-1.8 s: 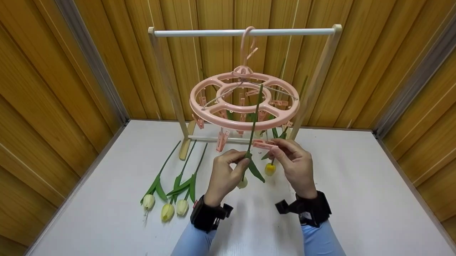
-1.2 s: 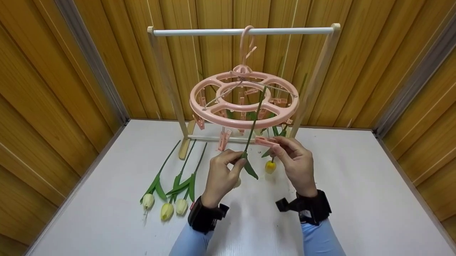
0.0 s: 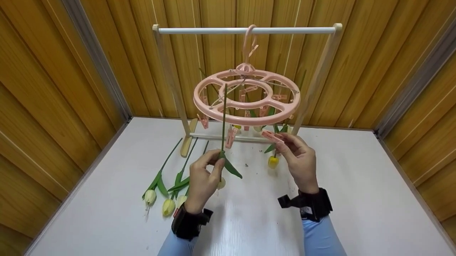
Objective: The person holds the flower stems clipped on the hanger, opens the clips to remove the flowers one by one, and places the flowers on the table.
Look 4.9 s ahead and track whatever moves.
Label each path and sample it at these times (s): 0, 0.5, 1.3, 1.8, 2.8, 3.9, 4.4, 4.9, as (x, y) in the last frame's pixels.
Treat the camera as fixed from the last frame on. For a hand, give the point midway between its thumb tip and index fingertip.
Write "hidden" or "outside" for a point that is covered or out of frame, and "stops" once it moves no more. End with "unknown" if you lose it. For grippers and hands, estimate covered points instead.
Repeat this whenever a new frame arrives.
white tulip: (222, 153) (214, 153) (209, 152) (198, 151) (195, 157) (212, 168) (215, 173) (215, 175)
left hand: (229, 159) (221, 155) (209, 151) (202, 150) (200, 157) (212, 173) (215, 180) (214, 181)
right hand: (282, 141) (286, 139) (287, 148) (293, 156) (289, 162) (274, 168) (271, 170) (270, 171)

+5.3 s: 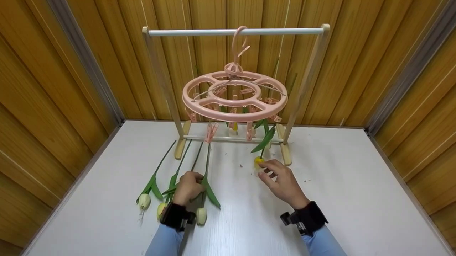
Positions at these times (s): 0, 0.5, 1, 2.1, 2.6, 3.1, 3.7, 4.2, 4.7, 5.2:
left hand: (206, 186) (206, 188) (205, 187) (218, 178) (226, 172) (239, 165) (260, 159) (267, 151) stops
right hand: (262, 171) (262, 171) (264, 171) (270, 168) (277, 158) (284, 144) (290, 129) (287, 120) (284, 120) (279, 126)

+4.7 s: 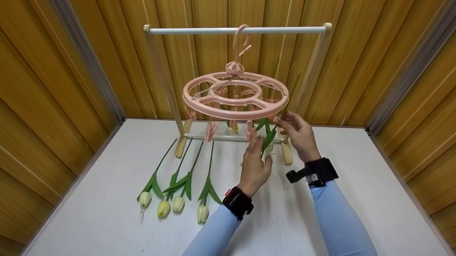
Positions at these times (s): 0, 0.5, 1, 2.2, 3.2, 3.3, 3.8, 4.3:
yellow tulip: (274, 131) (271, 137) (268, 140) (255, 150) (246, 149) stops
left hand: (270, 148) (271, 149) (274, 148) (259, 154) (249, 154) (249, 154) (251, 159) (249, 159)
right hand: (285, 119) (280, 125) (275, 127) (269, 130) (260, 134) (259, 134) (259, 135) (260, 138)

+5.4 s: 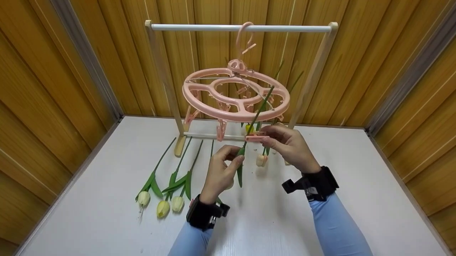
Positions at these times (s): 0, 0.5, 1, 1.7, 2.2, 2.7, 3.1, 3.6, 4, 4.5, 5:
yellow tulip: (242, 149) (242, 149) (243, 149) (243, 150) (243, 149) (242, 149) (242, 149) (241, 150) (241, 151) (239, 155) (236, 162)
left hand: (248, 156) (248, 156) (249, 155) (249, 155) (249, 155) (248, 155) (247, 155) (247, 156) (248, 157) (246, 161) (242, 168)
right hand: (264, 138) (264, 139) (265, 139) (265, 139) (266, 139) (266, 138) (267, 138) (268, 137) (270, 135) (272, 133) (276, 129)

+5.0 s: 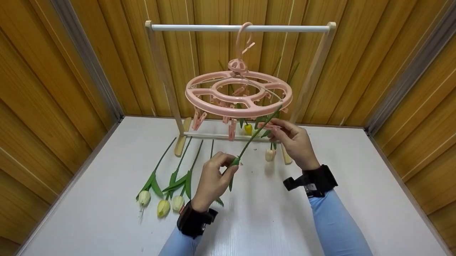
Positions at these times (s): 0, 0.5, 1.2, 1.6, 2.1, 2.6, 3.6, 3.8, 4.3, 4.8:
yellow tulip: (237, 161) (232, 166) (227, 166) (225, 162) (226, 158) (228, 165) (230, 178) (229, 180) stops
left hand: (242, 167) (237, 173) (232, 173) (230, 169) (230, 166) (231, 171) (227, 182) stops
right hand: (275, 128) (278, 125) (281, 133) (282, 141) (280, 143) (276, 149) (271, 160) stops

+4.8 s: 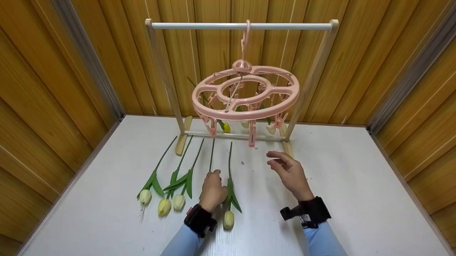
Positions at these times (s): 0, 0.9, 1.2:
left hand: (225, 181) (228, 163) (214, 145)
right hand: (272, 161) (276, 156) (274, 151)

